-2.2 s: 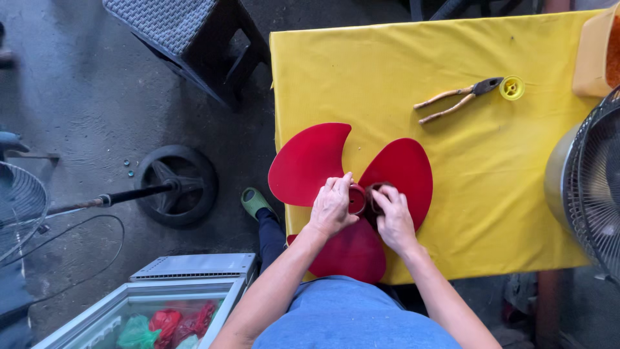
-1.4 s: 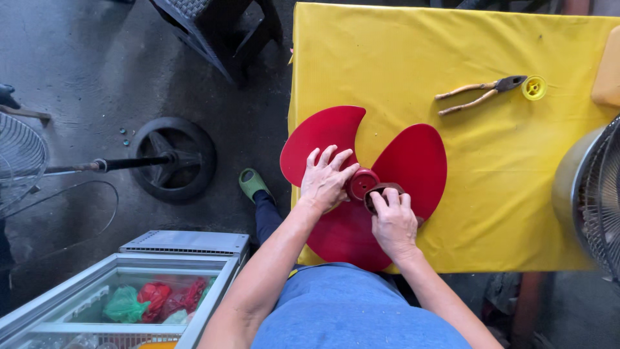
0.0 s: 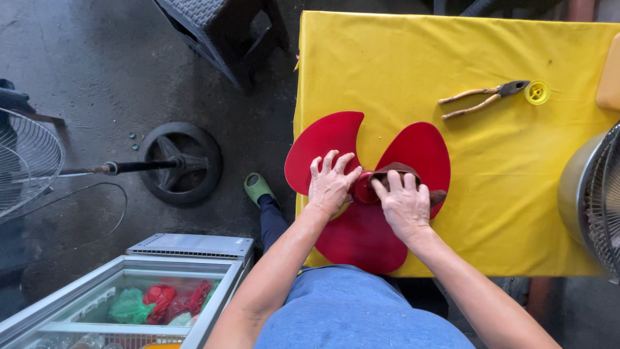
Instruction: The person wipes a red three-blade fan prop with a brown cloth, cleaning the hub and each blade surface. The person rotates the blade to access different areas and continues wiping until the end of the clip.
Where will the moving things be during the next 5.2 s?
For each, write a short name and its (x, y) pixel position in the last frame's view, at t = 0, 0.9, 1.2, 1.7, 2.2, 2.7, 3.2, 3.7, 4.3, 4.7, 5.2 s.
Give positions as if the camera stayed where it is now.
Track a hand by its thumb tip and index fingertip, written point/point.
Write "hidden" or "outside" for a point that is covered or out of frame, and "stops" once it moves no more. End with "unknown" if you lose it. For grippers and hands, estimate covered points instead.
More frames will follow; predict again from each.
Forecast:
red three-blade fan prop: (364, 188) (364, 187) (365, 187) (365, 188) (367, 192) (364, 189) (368, 194) (365, 197) (359, 159) stops
brown cloth: (405, 181) (384, 190) (394, 197) (398, 188) (408, 206) (369, 180) (382, 209) (375, 191) (427, 172) (381, 172) (369, 199)
left hand: (347, 199)/(360, 169) (351, 197)/(360, 170) (349, 200)/(359, 172) (350, 201)/(359, 170) (335, 177)/(315, 142) (307, 155)/(295, 157) (310, 155)/(297, 157) (306, 161)/(294, 163) (299, 197)/(267, 195) (354, 181)/(359, 138) (355, 182)/(351, 144)
right hand: (386, 193)/(375, 180) (374, 205)/(360, 188) (385, 216)/(369, 203) (382, 199)/(375, 180) (420, 211)/(406, 190) (354, 204)/(350, 184) (382, 225)/(378, 213) (372, 202)/(378, 185) (423, 173)/(433, 159) (381, 173)/(384, 152) (367, 192)/(367, 174)

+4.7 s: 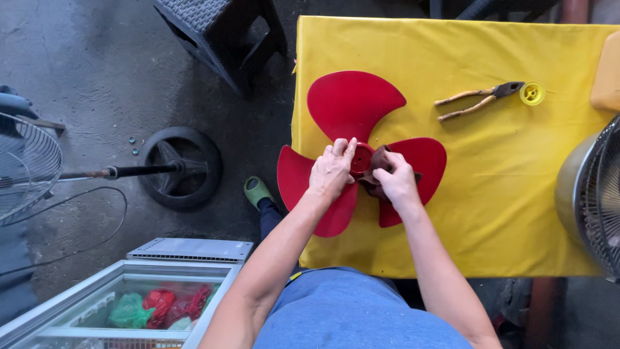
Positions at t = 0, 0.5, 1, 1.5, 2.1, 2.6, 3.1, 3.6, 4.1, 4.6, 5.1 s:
red three-blade fan prop: (358, 160) (356, 161) (357, 159) (356, 158) (355, 159) (357, 118) (333, 145) (334, 147) (369, 180) stops
brown cloth: (378, 170) (366, 196) (358, 205) (373, 167) (439, 201) (461, 195) (368, 224) (415, 181) (417, 129) (398, 106) (389, 127)
left hand: (351, 179)/(355, 136) (352, 180)/(348, 142) (351, 178)/(345, 144) (351, 178)/(347, 146) (351, 180)/(346, 146) (348, 128)/(341, 104) (337, 184)/(323, 174) (348, 176)/(321, 128) (380, 200)/(361, 156) (375, 206)/(359, 160) (375, 204)/(358, 157)
right hand: (377, 171)/(380, 150) (364, 189)/(364, 172) (355, 197)/(350, 192) (376, 165)/(382, 147) (452, 194)/(457, 180) (463, 178)/(478, 176) (366, 239)/(360, 228) (418, 166)/(420, 155) (394, 131)/(408, 117) (376, 110)/(380, 92) (354, 134)/(352, 129)

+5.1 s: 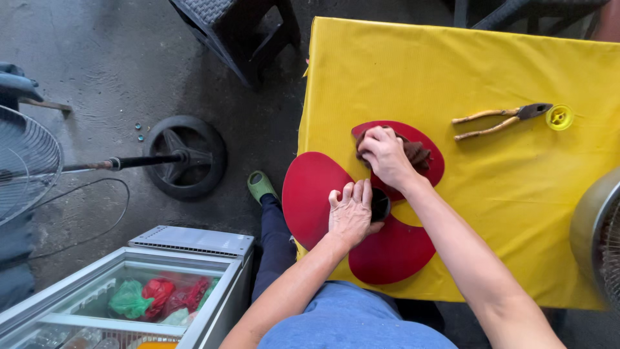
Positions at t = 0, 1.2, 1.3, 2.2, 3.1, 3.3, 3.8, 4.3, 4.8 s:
red three-blade fan prop: (374, 205) (373, 209) (375, 209) (374, 211) (370, 221) (378, 225) (353, 234) (343, 234) (352, 203)
brown cloth: (402, 152) (395, 142) (398, 143) (392, 138) (418, 168) (423, 150) (403, 174) (401, 181) (413, 196)
left hand: (380, 229)/(366, 180) (379, 234)/(368, 184) (379, 234)/(368, 184) (380, 236)/(369, 186) (384, 164)/(384, 154) (393, 164)/(393, 154) (373, 178)/(369, 175) (355, 174)/(356, 169) (356, 140)/(343, 132)
right hand: (365, 156)/(363, 151) (357, 129)/(362, 122) (358, 130)/(360, 126) (359, 130)/(360, 127) (422, 141)/(425, 135) (375, 137)/(377, 136) (403, 135)/(400, 141) (412, 144)/(407, 154) (436, 171)/(434, 172)

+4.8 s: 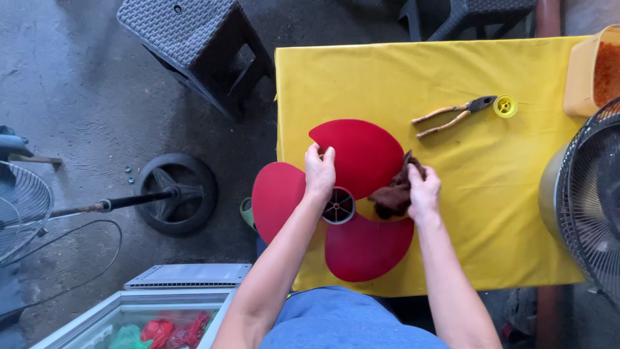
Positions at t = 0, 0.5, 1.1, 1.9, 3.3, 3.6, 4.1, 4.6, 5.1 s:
red three-blade fan prop: (337, 206) (342, 202) (346, 202) (346, 190) (347, 191) (347, 191) (347, 191) (375, 177) (362, 189)
brown cloth: (395, 192) (394, 169) (403, 181) (393, 206) (402, 209) (385, 223) (378, 242) (401, 216) (407, 217)
left hand: (331, 146)/(319, 141) (356, 229)/(334, 177) (346, 230)/(336, 177) (353, 213)/(334, 168) (350, 213)/(336, 167) (349, 214)/(334, 168) (347, 214)/(334, 169) (358, 212)/(354, 174) (374, 208)/(367, 167)
right hand: (411, 165)/(410, 167) (363, 163)/(367, 144) (402, 176)/(408, 160) (379, 208)/(387, 194) (399, 199)/(402, 186) (365, 214)/(367, 199) (341, 240)/(340, 224) (406, 199)/(408, 190) (402, 208)/(407, 198)

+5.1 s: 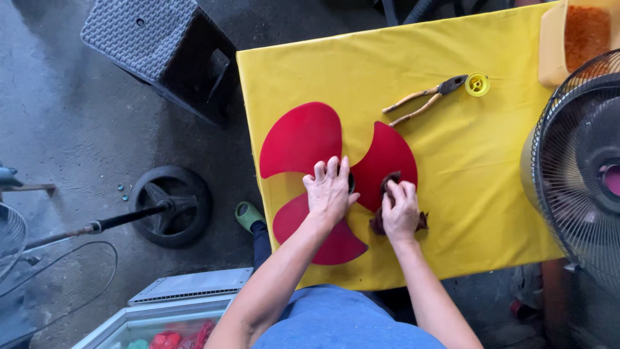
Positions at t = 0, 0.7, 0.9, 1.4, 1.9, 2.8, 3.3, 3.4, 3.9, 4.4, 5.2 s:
red three-blade fan prop: (343, 181) (340, 187) (341, 188) (336, 210) (331, 211) (322, 199) (322, 196) (323, 193) (322, 183) (347, 191) (342, 189)
brown cloth: (392, 205) (385, 162) (388, 182) (384, 175) (389, 176) (415, 142) (401, 162) (405, 152) (403, 178) (406, 165) (366, 188)
left hand: (357, 200)/(344, 159) (351, 203)/(345, 171) (351, 204)/(345, 173) (348, 222)/(340, 193) (344, 222)/(336, 195) (339, 208)/(326, 182) (339, 203)/(321, 177) (343, 206)/(322, 176) (340, 191)/(312, 166) (358, 216)/(335, 172) (350, 211)/(330, 171)
right hand: (387, 196)/(390, 185) (379, 141)/(374, 132) (381, 171)/(377, 160) (370, 153)/(368, 143) (369, 148)/(369, 145) (427, 118)/(421, 124) (383, 167)/(398, 146) (391, 155)/(406, 142) (417, 164)/(411, 155) (428, 142)/(425, 142) (364, 203)/(359, 183)

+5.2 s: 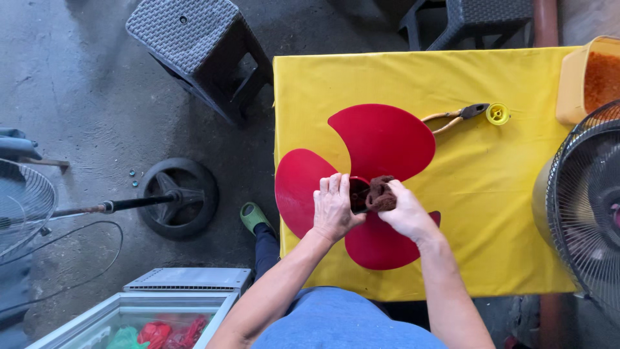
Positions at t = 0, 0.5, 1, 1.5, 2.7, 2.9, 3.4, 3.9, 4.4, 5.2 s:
red three-blade fan prop: (356, 194) (351, 213) (345, 204) (317, 186) (342, 180) (338, 183) (339, 185) (343, 184) stops
brown cloth: (381, 195) (378, 217) (365, 206) (457, 154) (377, 198) (373, 193) (417, 161) (372, 201) (372, 216) (402, 197)
left hand: (360, 216)/(346, 176) (355, 233)/(344, 192) (350, 225)/(335, 185) (326, 208)/(303, 166) (349, 198)/(328, 162) (349, 200)/(325, 167) (352, 206)/(326, 168) (341, 209)/(335, 163) (347, 212)/(340, 166) (347, 210)/(338, 168)
right hand: (377, 209)/(374, 189) (380, 232)/(368, 225) (361, 215)/(365, 203) (456, 166)/(466, 142) (367, 210)/(370, 188) (360, 202)/(363, 189) (414, 148)/(425, 137) (362, 220)/(365, 190) (361, 232)/(363, 212) (403, 218)/(400, 183)

